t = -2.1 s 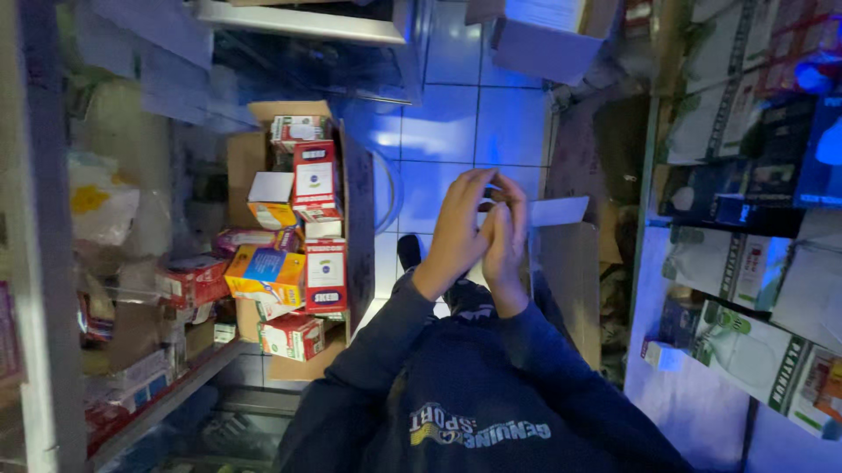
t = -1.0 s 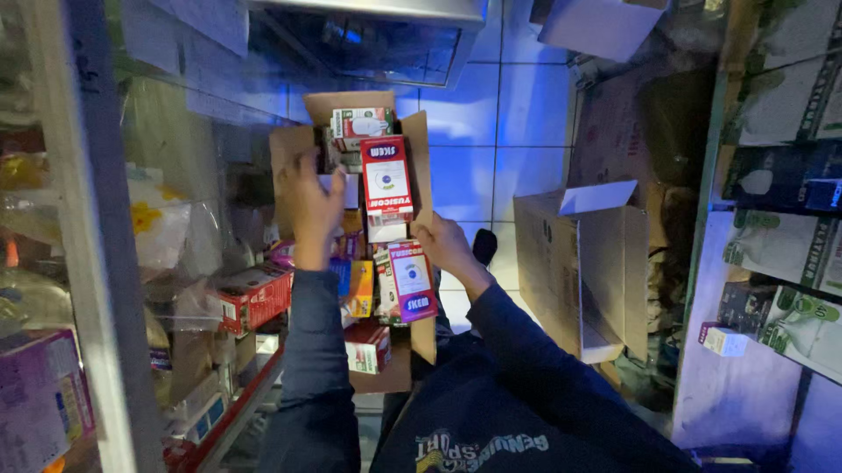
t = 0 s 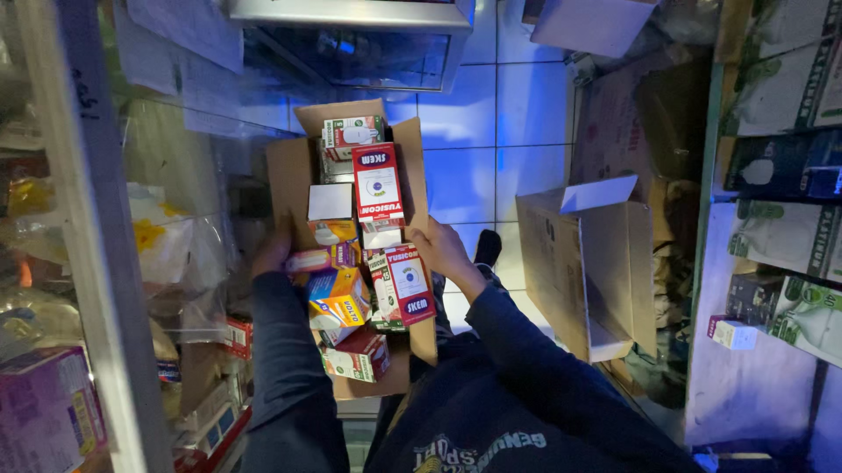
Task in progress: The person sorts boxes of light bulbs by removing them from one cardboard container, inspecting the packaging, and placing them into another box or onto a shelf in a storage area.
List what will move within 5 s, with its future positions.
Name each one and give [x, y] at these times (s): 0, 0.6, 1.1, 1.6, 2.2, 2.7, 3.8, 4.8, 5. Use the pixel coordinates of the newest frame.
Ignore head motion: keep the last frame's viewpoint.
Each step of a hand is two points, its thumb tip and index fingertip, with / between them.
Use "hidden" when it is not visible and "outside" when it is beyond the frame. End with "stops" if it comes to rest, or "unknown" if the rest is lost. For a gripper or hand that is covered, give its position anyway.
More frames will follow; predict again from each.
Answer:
open cardboard carton of light bulbs: [353, 250] [346, 246] [344, 238] [346, 235] [346, 242] [356, 250] [362, 301] [447, 363] [511, 382]
left hand: [285, 211]/[287, 223] [285, 216]/[284, 228] [288, 218]/[289, 230] [282, 219]/[286, 231] [282, 233]/[282, 242] [286, 238]/[281, 242] [297, 266]/[304, 260] [364, 285]/[361, 282] [415, 289]/[410, 283]
right hand: [412, 231]/[417, 219] [405, 239]/[410, 236] [410, 234]/[404, 233] [410, 233]/[409, 229] [413, 239]/[413, 235] [417, 242]/[424, 248] [422, 276]/[429, 270] [499, 319]/[504, 319] [547, 334]/[547, 333]

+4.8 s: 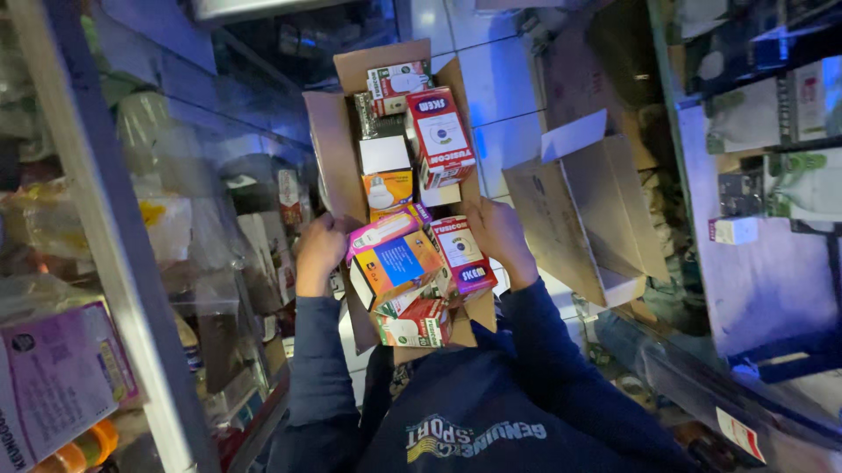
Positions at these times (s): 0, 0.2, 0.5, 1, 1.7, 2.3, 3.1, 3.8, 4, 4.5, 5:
open cardboard carton of light bulbs: [405, 204] [448, 193] [522, 174] [584, 73] outside outside outside outside outside outside outside
left hand: [340, 217]/[338, 222] [385, 203]/[381, 205] [452, 163]/[444, 169] [509, 49]/[501, 57] outside outside outside outside outside outside outside
right hand: [467, 206]/[476, 211] [515, 206]/[519, 212] [579, 191]/[583, 208] [663, 83]/[662, 100] outside outside outside outside outside outside outside

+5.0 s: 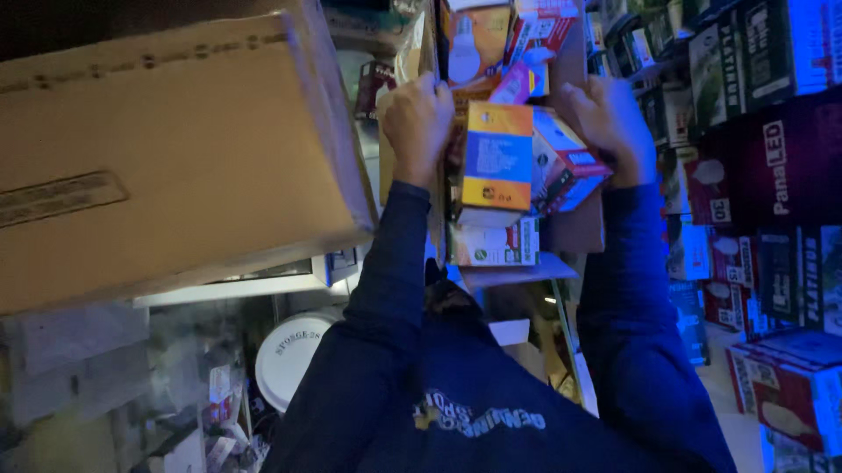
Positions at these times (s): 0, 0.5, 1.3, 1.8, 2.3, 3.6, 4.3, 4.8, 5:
open cardboard carton of light bulbs: [507, 125] [492, 94] [473, 86] stops
orange and blue Volto bulb box: [497, 160] [497, 160] [497, 160] [481, 94] [458, 71] [495, 95] [520, 202] [551, 304] [545, 302]
red and white Yusicon 15W bulb box: [566, 162] [566, 162] [566, 162] [566, 162] [566, 162] [567, 110] [577, 251] [571, 373] [560, 374]
left hand: [440, 85]/[431, 96] [433, 40]/[426, 51] [464, 47]/[451, 27] [480, 96]/[448, 50] [462, 85]/[412, 31] [496, 108]/[476, 59] [484, 237]/[477, 180] [500, 321]/[516, 290] [489, 331]/[512, 311]
right hand: [564, 86]/[584, 96] [548, 52]/[551, 65] [549, 73]/[566, 26] [483, 143]/[522, 80] [578, 104]/[592, 65] [588, 149]/[626, 94] [522, 292]/[583, 274] [495, 373]/[511, 357] [498, 408]/[526, 385]

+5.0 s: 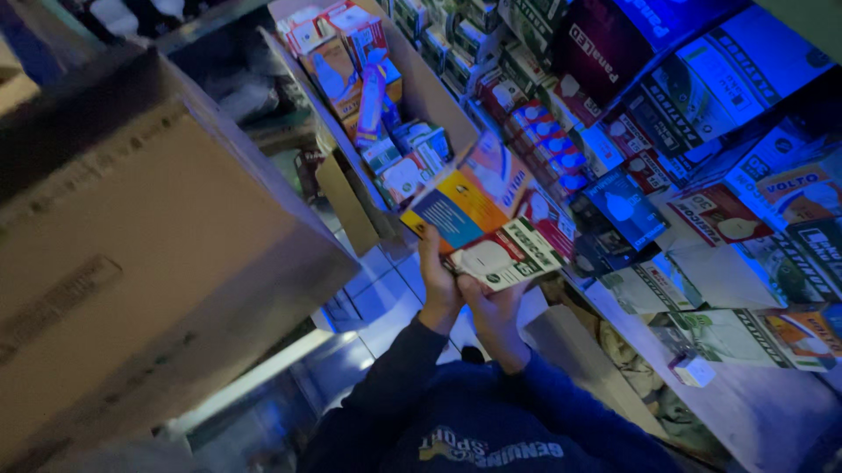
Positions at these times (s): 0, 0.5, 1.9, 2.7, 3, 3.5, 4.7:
orange and blue Volto bulb box: [467, 200] [476, 285] [684, 413] outside outside outside [833, 373]
red and white Yusicon 15W bulb box: [516, 250] [532, 327] outside outside outside outside [833, 390]
tiny white and purple box: [693, 371] [693, 371] [693, 371] [693, 371] [693, 371] [693, 371] [715, 368]
left hand: [427, 230]/[440, 212] [459, 329]/[453, 304] [658, 443]/[633, 413] outside/[783, 440] outside/[788, 447] [813, 452]/[785, 417] [804, 424]/[782, 388]
right hand: [464, 280]/[477, 254] [632, 363]/[628, 279] outside outside outside outside outside

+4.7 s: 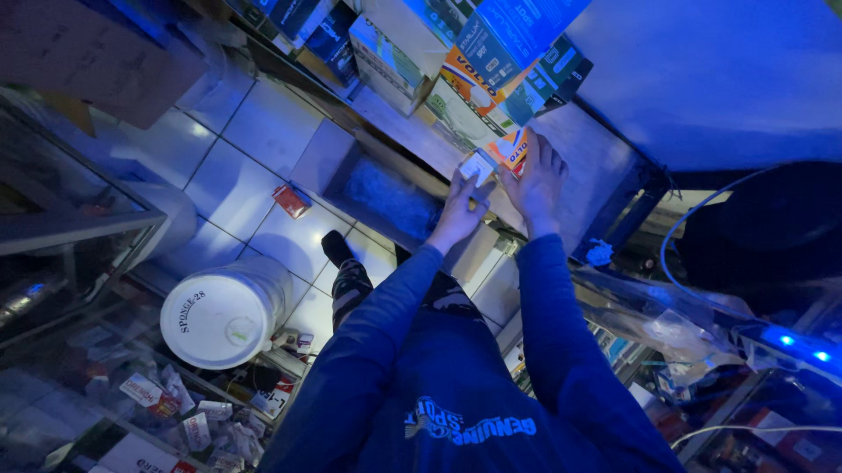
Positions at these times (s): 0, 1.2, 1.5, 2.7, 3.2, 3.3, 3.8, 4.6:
orange and blue Volto bulb box: [513, 148] [492, 173] [492, 173] [492, 173] hidden hidden hidden hidden
red and white Yusicon 15W bulb box: [524, 167] [526, 185] [526, 185] [526, 185] hidden hidden hidden hidden
tiny white and purple box: [478, 167] [461, 178] [426, 181] [66, 213] hidden hidden hidden hidden
left hand: [486, 205]/[475, 173] [471, 209]/[460, 177] [405, 233]/[389, 197] outside outside outside outside outside
right hand: [499, 171]/[532, 129] [469, 196]/[492, 169] [399, 226]/[413, 194] outside outside outside outside outside

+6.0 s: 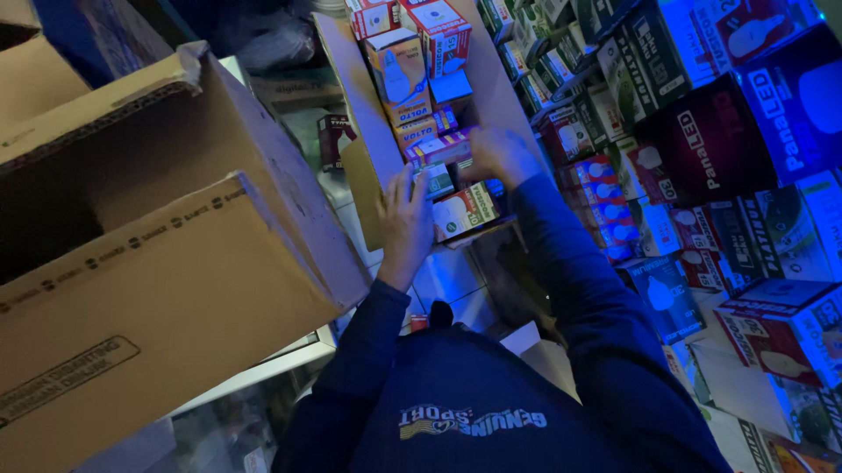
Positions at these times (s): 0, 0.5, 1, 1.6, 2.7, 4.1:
slim pink and purple bulb box: [439, 148] [443, 131] [443, 131] hidden hidden hidden
small white Yusicon 10W bulb box: [464, 212] [464, 212] [464, 212] [464, 212] hidden [489, 183]
large green and white Platinum bulb box: [484, 177] [493, 163] [532, 123] [482, 152] [473, 155] [405, 152]
small green and white Platinum bulb box: [435, 181] [440, 178] [430, 169] [431, 176] [418, 145] hidden
left hand: [423, 206]/[423, 171] [443, 201]/[428, 163] [421, 179]/[396, 148] [416, 172]/[412, 153] [427, 170]/[424, 155] [379, 163]/[403, 146]
right hand: [464, 174]/[477, 148] [498, 167]/[517, 133] [551, 175]/[567, 138] [494, 203]/[524, 153] [490, 214]/[520, 169] [502, 187]/[523, 150]

